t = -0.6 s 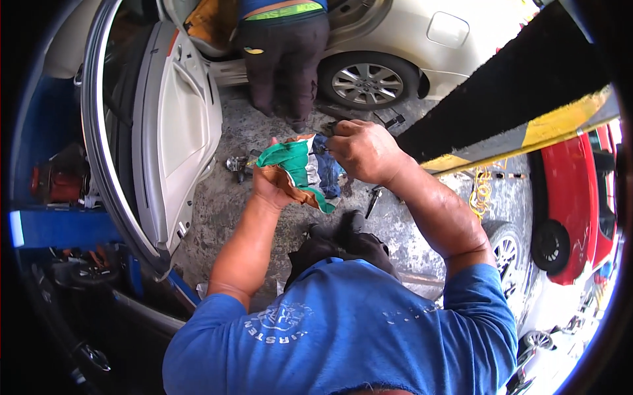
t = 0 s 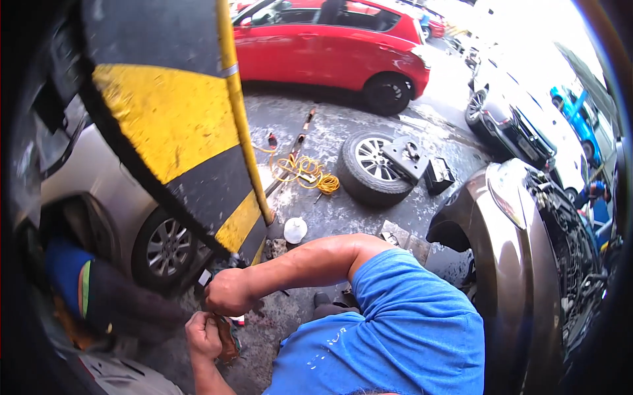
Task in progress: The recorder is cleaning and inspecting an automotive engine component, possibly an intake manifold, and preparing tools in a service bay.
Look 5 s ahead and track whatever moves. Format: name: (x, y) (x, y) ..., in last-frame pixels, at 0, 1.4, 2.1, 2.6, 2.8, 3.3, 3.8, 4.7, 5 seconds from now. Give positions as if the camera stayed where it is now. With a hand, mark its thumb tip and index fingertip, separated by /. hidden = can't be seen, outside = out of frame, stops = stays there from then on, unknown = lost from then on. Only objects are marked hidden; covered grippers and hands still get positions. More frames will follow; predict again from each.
multicolored patchwork rag: (228, 339) (334, 232) (397, 178) (403, 152) (405, 147) (427, 154) (420, 153) (449, 149) (448, 153)
small black sensor with wire and plug: hidden hidden (410, 189) (415, 158) (416, 151) hidden hidden (463, 149) (468, 153)
left hand: (211, 318)/(215, 318) (358, 212)/(354, 219) (393, 167)/(399, 169) (403, 135)/(408, 140) (407, 131)/(414, 139) (423, 151)/(424, 151) (436, 154)/(432, 158) (461, 143)/(463, 148) (463, 143)/(466, 152)
right hand: (226, 311)/(225, 306) (376, 222)/(377, 219) (412, 189)/(409, 196) (417, 159)/(414, 164) (418, 152)/(416, 156) (428, 156)/(426, 162) (441, 158)/(443, 161) (462, 151)/(466, 151) (465, 155)/(470, 154)

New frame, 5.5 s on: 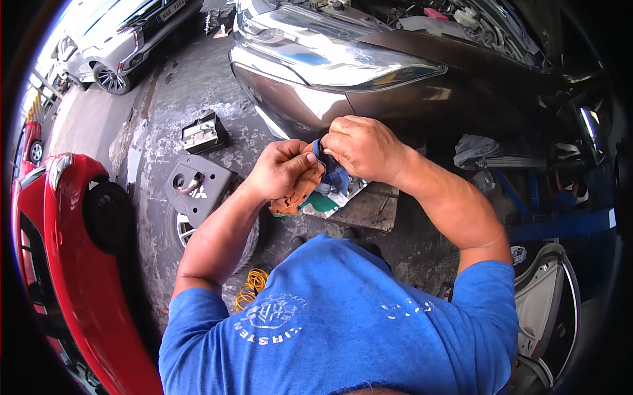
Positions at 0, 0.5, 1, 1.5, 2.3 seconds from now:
multicolored patchwork rag: (315, 184) (323, 171) (371, 145) (311, 103) (351, 59)
left hand: (313, 153)/(317, 159) (334, 144)/(332, 149) (359, 144)/(363, 137) (330, 71)/(330, 81) (320, 44)/(355, 47)
right hand: (332, 150)/(338, 149) (345, 143)/(348, 145) (375, 139)/(379, 150) (363, 79)/(371, 78) (419, 230)/(421, 231)

